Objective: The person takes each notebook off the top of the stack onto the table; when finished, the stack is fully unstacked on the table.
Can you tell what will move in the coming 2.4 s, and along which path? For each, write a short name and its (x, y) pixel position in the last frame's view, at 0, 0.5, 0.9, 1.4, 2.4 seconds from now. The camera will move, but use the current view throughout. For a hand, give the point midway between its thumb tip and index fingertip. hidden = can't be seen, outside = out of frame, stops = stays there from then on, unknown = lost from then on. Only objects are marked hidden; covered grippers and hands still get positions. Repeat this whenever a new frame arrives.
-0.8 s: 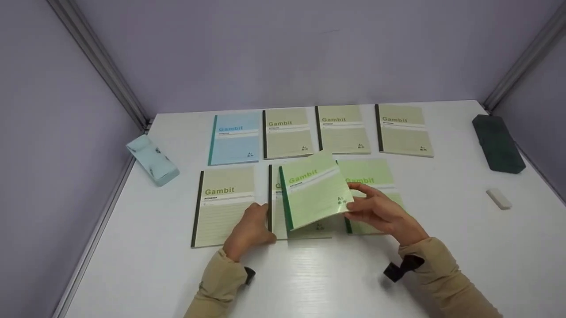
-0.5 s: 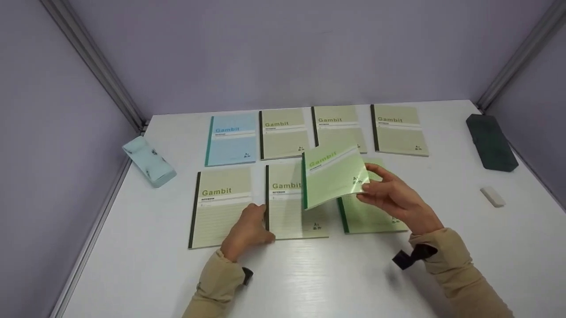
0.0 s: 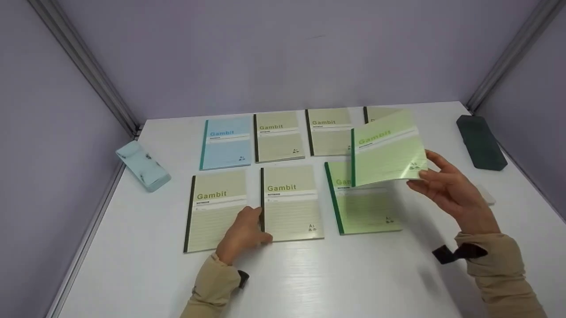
green Gambit notebook: (388, 150) (435, 187) (437, 200) stops
left hand: (268, 223) (271, 224) (271, 223) (249, 183) unknown
right hand: (419, 162) (470, 200) (467, 217) (452, 185) unknown

